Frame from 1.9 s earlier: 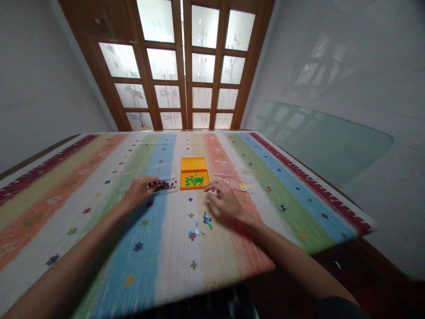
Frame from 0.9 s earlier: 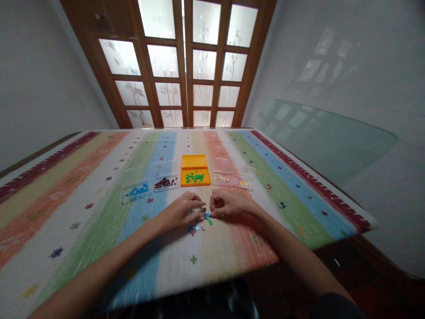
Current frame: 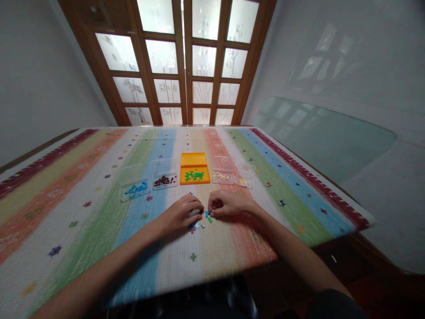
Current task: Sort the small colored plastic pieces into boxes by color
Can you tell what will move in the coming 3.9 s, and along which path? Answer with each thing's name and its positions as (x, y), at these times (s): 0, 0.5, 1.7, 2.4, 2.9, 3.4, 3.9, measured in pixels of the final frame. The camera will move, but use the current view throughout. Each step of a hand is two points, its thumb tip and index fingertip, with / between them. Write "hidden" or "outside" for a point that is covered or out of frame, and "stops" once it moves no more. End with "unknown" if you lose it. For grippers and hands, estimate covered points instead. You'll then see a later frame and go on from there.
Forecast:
bunch of small dark red plastic pieces: (205, 212) (205, 212) (202, 210) (204, 211) (190, 198) (178, 186) (167, 175)
left hand: (202, 216)/(207, 215) (202, 215)/(206, 214) (201, 214)/(199, 216) (202, 212)/(202, 218) (200, 210)/(201, 217) (176, 183)/(178, 184) (168, 175)/(169, 177)
right hand: (212, 216)/(212, 215) (213, 213)/(212, 213) (210, 205)/(203, 207) (213, 205)/(209, 205) stops

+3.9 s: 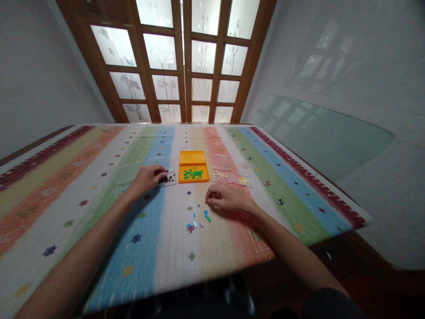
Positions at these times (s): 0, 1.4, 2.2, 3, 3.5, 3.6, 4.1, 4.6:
small dark red plastic piece: (201, 225) (201, 225) (203, 225) hidden hidden hidden (200, 201) hidden
left hand: (166, 174)/(167, 175) (193, 227)/(193, 227) (202, 226)/(205, 230) (206, 228)/(209, 226) (207, 223)/(210, 229) (206, 223)/(209, 231) (192, 205)/(204, 205) (157, 173)/(158, 170)

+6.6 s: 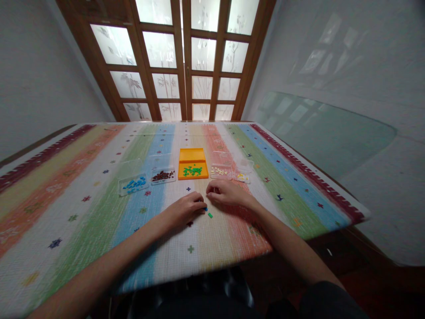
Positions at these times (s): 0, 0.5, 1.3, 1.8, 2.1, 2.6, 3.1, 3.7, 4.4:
bunch of small blue plastic pieces: (203, 209) (199, 209) (198, 209) (194, 207) (191, 206) (186, 204) (177, 207) (175, 206) (128, 181)
left hand: (205, 210)/(208, 213) (194, 215)/(203, 206) (196, 209)/(200, 213) (193, 209)/(197, 216) (189, 209)/(197, 215) (184, 206)/(191, 207) (176, 206)/(180, 208) (172, 206)/(178, 209) (132, 182)/(133, 181)

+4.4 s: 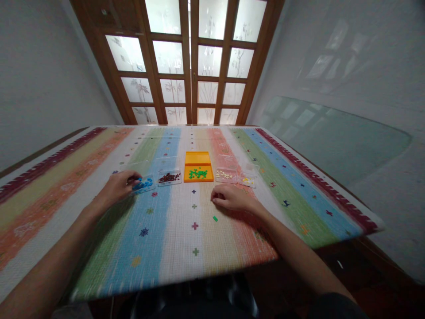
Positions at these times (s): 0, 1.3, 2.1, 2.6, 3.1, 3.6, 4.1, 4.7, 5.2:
left hand: (140, 182)/(141, 182) (184, 195)/(192, 193) (206, 197)/(207, 201) (195, 171)/(195, 175) (190, 161)/(184, 171) (124, 156)/(129, 159) (116, 168)/(118, 169) (138, 194)/(116, 159) (135, 187)/(121, 163)

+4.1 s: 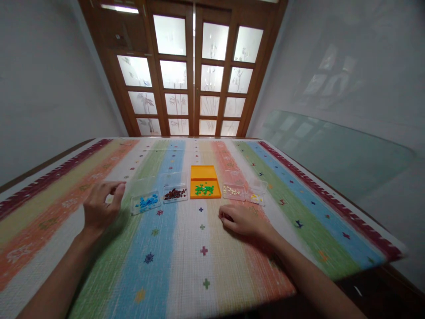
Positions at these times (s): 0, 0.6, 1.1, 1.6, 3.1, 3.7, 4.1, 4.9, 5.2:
clear box of blue pieces: (146, 202) (146, 202) (142, 197) (167, 195) (192, 226) (196, 223) (204, 217) (204, 226) (204, 226)
clear box of dark red pieces: (175, 194) (175, 194) (175, 194) (175, 194) (175, 194) (175, 194) (175, 194) (174, 187) (192, 193)
left hand: (123, 185)/(124, 185) (143, 211)/(122, 174) (140, 204)/(128, 178) (162, 205)/(150, 178) (195, 235)/(194, 227) (195, 235)/(194, 223) (171, 198)/(163, 178) (172, 195)/(164, 178) (186, 201)/(180, 186)
right hand: (227, 221)/(223, 223) (227, 221)/(225, 224) (228, 222)/(224, 223) (218, 216)/(213, 206) (207, 235)/(200, 226) (206, 234)/(203, 210) (209, 228)/(207, 207) (209, 233)/(205, 205) (209, 225)/(214, 190)

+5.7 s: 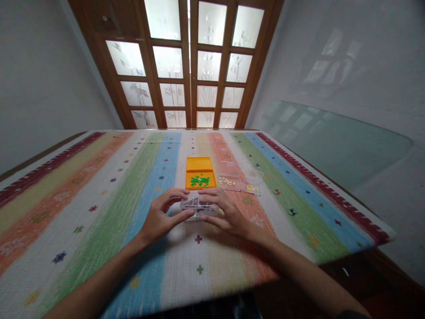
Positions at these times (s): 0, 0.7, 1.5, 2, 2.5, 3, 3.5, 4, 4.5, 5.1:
clear box of dark red pieces: (197, 204) (198, 206) (198, 207) (195, 209) (193, 213) stops
clear box of cream pieces: (229, 183) (229, 183) (229, 183) (229, 183) (229, 181) (213, 197) (195, 206) (194, 198) stops
left hand: (192, 211)/(188, 201) (192, 211)/(190, 203) (191, 217)/(193, 201) (191, 219)/(194, 197) (189, 213)/(190, 193) (196, 221)/(184, 182) (190, 217)/(179, 186) (187, 211)/(178, 196) (187, 211)/(180, 197) (190, 212)/(183, 196)
right hand: (202, 220)/(198, 202) (204, 219)/(199, 204) (206, 218)/(200, 198) (234, 171)/(232, 158) (236, 165)/(231, 159) (223, 171)/(219, 165) (206, 211)/(207, 179) (201, 215)/(199, 200) (202, 214)/(200, 203) (207, 209)/(203, 193)

